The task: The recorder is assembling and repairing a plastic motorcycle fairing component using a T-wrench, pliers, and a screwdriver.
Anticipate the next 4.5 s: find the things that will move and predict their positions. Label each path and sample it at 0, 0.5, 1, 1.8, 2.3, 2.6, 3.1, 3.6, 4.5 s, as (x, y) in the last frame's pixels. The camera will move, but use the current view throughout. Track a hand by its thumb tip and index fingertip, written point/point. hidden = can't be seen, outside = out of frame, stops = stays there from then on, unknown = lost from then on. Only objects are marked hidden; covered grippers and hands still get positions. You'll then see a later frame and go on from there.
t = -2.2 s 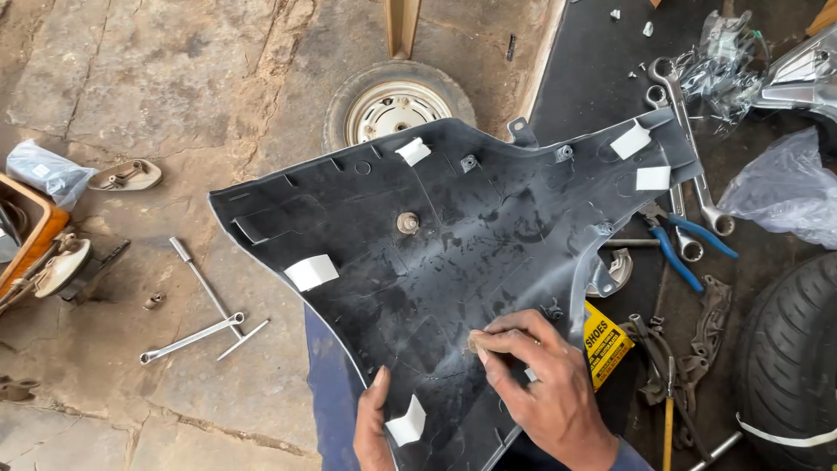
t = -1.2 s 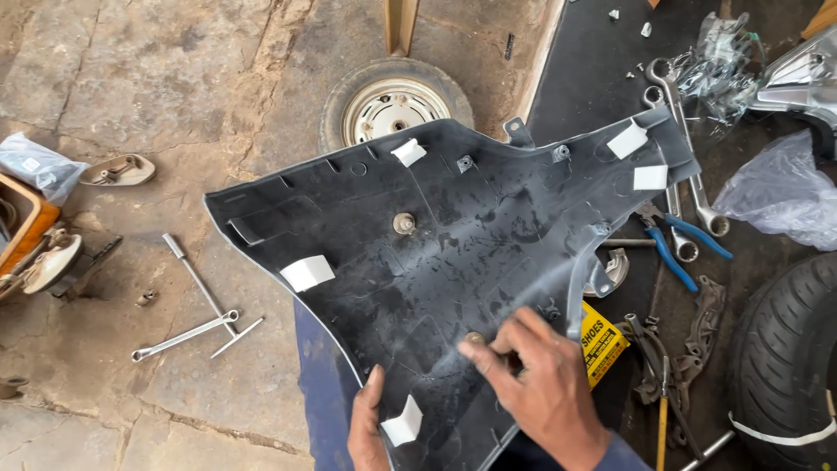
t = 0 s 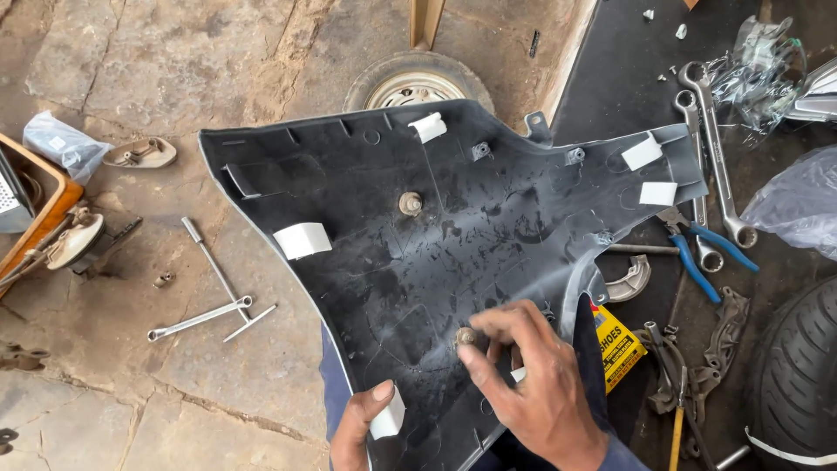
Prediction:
plastic motorcycle fairing panel: (445, 249) (438, 249) (432, 249) (439, 237) (441, 257) (459, 259) (466, 252) (447, 257) (458, 249)
metal bolt with washer: (466, 338) (474, 334) (476, 336) (466, 325) (464, 336) (474, 349) (479, 339) (474, 347) (458, 371)
steel T-handle socket wrench: (685, 403) (685, 403) (685, 403) (726, 382) (705, 308) (622, 338) (623, 314) (627, 319) (640, 333)
right hand: (468, 350)/(481, 329) (472, 345)/(480, 328) (481, 346)/(486, 336) (750, 453)/(759, 430) (830, 349)/(773, 312) (761, 341)/(672, 332) (757, 294)/(683, 308) unknown

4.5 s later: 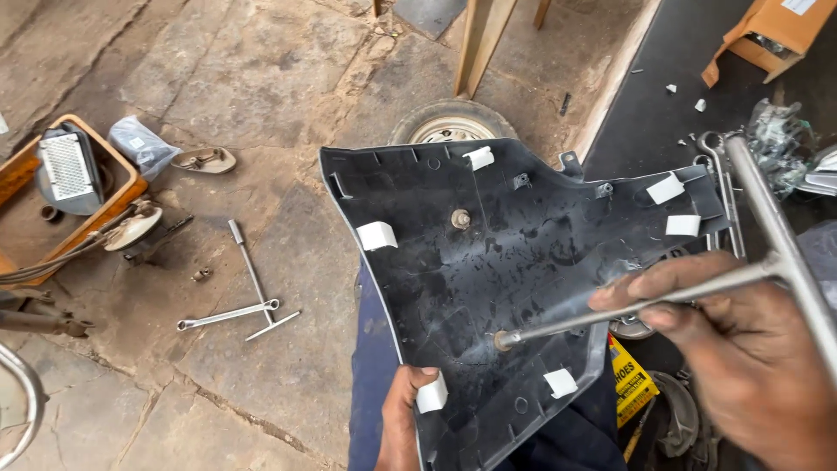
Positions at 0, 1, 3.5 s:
plastic motorcycle fairing panel: (489, 268) (471, 280) (522, 210)
metal bolt with washer: (501, 340) (487, 354) hidden
steel T-handle socket wrench: (654, 300) (626, 288) (777, 412)
left hand: (424, 370)/(443, 384) (401, 370)/(431, 372) (517, 254)/(445, 176)
right hand: (655, 305)/(634, 293) (708, 206)/(689, 218) (685, 307)/(708, 285)

